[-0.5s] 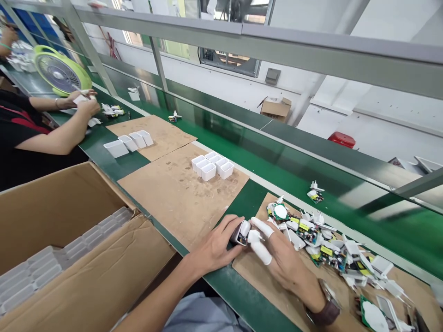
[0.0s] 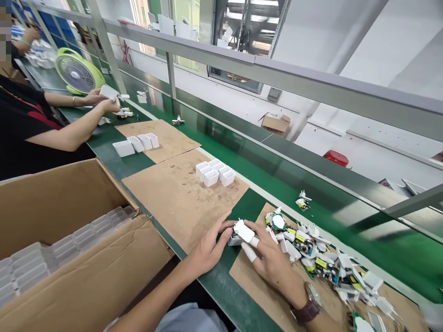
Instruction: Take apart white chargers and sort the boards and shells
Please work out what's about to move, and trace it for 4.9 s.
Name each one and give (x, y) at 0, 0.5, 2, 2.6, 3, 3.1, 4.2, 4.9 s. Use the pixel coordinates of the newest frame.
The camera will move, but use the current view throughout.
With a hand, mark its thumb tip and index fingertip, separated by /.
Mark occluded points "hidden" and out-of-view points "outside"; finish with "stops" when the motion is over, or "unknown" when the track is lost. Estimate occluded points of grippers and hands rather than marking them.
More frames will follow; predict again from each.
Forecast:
white charger shell: (235, 238) (231, 236) (221, 242) (227, 241) (225, 241) (223, 241) (230, 246) (217, 234)
circuit board with white plug: (243, 231) (242, 232) (215, 239) (220, 238) (218, 237) (215, 237) (237, 231) (222, 222)
left hand: (230, 230)/(232, 211) (238, 247)/(227, 207) (229, 238)/(229, 216) (231, 237)/(229, 215) (230, 237)/(229, 215) (229, 237)/(229, 214) (241, 246)/(242, 221) (231, 235)/(233, 215)
right hand: (248, 247)/(239, 230) (247, 241)/(240, 227) (242, 241)/(241, 228) (239, 239)/(244, 231) (241, 241)/(241, 231) (242, 241)/(241, 230) (249, 237)/(238, 232) (251, 232)/(241, 226)

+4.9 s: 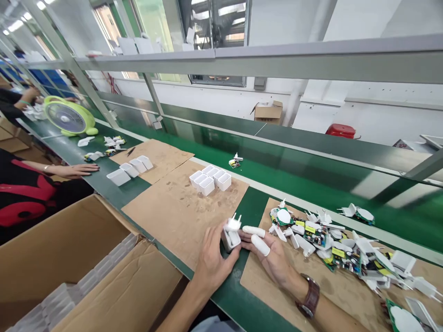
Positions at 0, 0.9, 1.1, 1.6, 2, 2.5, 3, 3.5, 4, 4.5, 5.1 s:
white charger shell: (231, 238) (241, 166) (236, 159) stops
circuit board with white plug: (233, 225) (243, 159) (237, 151) stops
white charger shell: (224, 182) (224, 182) (224, 182) (224, 182) (238, 187) (240, 229) (243, 232) (244, 236) (244, 234) (248, 234) (248, 237)
circuit board with white plug: hidden hidden hidden hidden hidden hidden (279, 213) (271, 267) (273, 274) (281, 273) (271, 244)
left hand: (235, 243)/(232, 222) (262, 164)/(259, 159) (262, 171)/(259, 161) (227, 171)/(225, 164) (234, 192)/(233, 193) (239, 236)/(240, 225) (242, 243)/(242, 220) (244, 255)/(243, 224) (243, 249)/(243, 223) (250, 246)/(247, 220) (249, 247)/(246, 223)
right hand: (251, 237)/(242, 231) (233, 245)/(229, 242) (235, 245)/(229, 239) (238, 249)/(231, 251) (238, 252)/(231, 254) (263, 228)/(257, 220) (285, 213)/(283, 209) (267, 266)/(266, 271) (275, 286)/(267, 267) (292, 287)/(269, 256) (278, 258)/(272, 233)

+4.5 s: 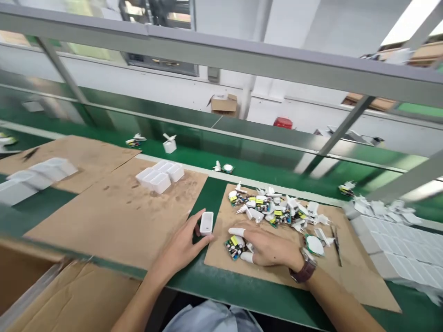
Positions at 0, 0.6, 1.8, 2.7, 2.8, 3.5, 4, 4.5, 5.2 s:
white charger shell: (206, 223) (206, 225) (206, 235) (207, 234) (208, 234) (207, 235) (202, 223) (202, 224) (202, 227)
circuit board with white plug: (236, 246) (227, 225) (218, 232) (217, 229) (217, 229) (214, 238) (197, 236) (190, 224) (190, 228)
left hand: (209, 233)/(204, 211) (208, 234)/(204, 214) (205, 239)/(211, 219) (205, 240)/(212, 220) (205, 240)/(212, 220) (206, 244)/(211, 220) (193, 236)/(192, 210) (202, 239)/(183, 207) (198, 232)/(189, 209)
right hand: (246, 254)/(226, 236) (234, 235)/(226, 215) (232, 243)/(227, 222) (230, 242)/(223, 218) (231, 241)/(223, 217) (218, 244)/(212, 218) (211, 232)/(197, 224) (212, 233)/(198, 224) (212, 236)/(202, 224)

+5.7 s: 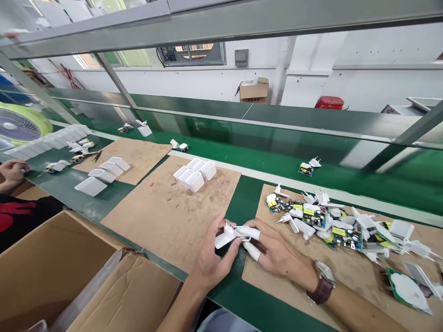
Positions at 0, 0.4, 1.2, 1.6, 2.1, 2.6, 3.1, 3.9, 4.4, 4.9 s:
white charger shell: (242, 234) (243, 231) (242, 265) (234, 269) (239, 184) (247, 150) (228, 147) stops
circuit board with white plug: (227, 235) (228, 234) (237, 232) (233, 239) (248, 173) (266, 133) (147, 149) stops
circuit board with white plug: (307, 168) (307, 168) (307, 168) (307, 168) (307, 168) (307, 168) (286, 150) hidden (296, 324) (276, 268)
white charger shell: hidden hidden (206, 170) (206, 170) (206, 170) (206, 170) (206, 170) (206, 170) (217, 181) (229, 194)
left hand: (236, 241)/(226, 214) (235, 240)/(226, 214) (250, 252)/(243, 226) (242, 245)/(235, 223) (236, 188)/(230, 173) (241, 152)/(236, 145) (249, 162)/(245, 153) (256, 185)/(253, 168) (219, 190)/(221, 178) (226, 200)/(226, 202)
right hand: (249, 246)/(238, 230) (249, 246)/(236, 235) (248, 253)/(245, 240) (252, 245)/(244, 231) (246, 240)/(239, 236) (238, 236)/(230, 227) (246, 248)/(233, 238) (244, 260)/(232, 251) (263, 257)/(254, 246) (267, 253)/(265, 239)

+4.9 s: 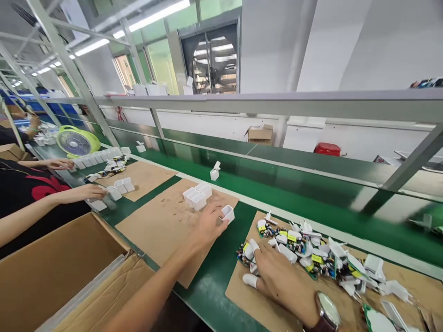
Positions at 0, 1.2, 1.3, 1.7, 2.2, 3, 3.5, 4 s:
circuit board with white plug: (246, 254) (233, 243) (230, 240) (222, 245) (223, 246) (223, 246) (223, 244) (214, 249)
white charger shell: (227, 214) (226, 249) (226, 250) (226, 252) stops
left hand: (224, 219)/(224, 221) (227, 262)/(225, 231) (225, 261)/(225, 231) (225, 262)/(227, 235) stops
right hand: (253, 272)/(253, 259) (257, 260)/(246, 233) (254, 260)/(244, 230) (248, 263)/(236, 235) (248, 266)/(236, 237) (247, 266)/(237, 238) (245, 264)/(234, 238) (246, 257)/(234, 245)

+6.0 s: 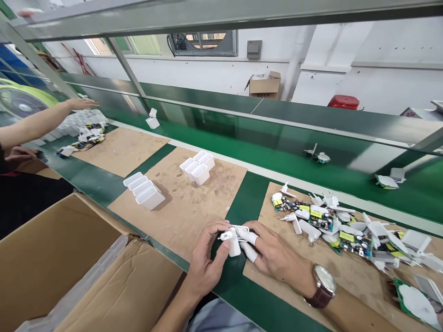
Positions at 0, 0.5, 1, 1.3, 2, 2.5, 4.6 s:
circuit board with white plug: (232, 241) (227, 243) (228, 244) (253, 213) (263, 223) (246, 180) (228, 124)
white charger shell: (239, 231) (239, 233) (239, 233) (244, 234) (253, 232) (237, 193) (230, 136)
green board with white pad and plug: (389, 180) (389, 180) (389, 180) (389, 180) (389, 180) (389, 180) (300, 147)
left hand: (224, 239)/(228, 230) (222, 238)/(230, 234) (223, 237)/(229, 232) (247, 248)/(235, 221) (253, 236)/(248, 213) (242, 200)/(237, 184) (287, 154)/(280, 148)
right hand: (248, 246)/(236, 237) (248, 243)/(238, 229) (246, 246)/(233, 234) (253, 231)/(247, 221) (260, 231)/(247, 224) (262, 220)/(250, 207) unknown

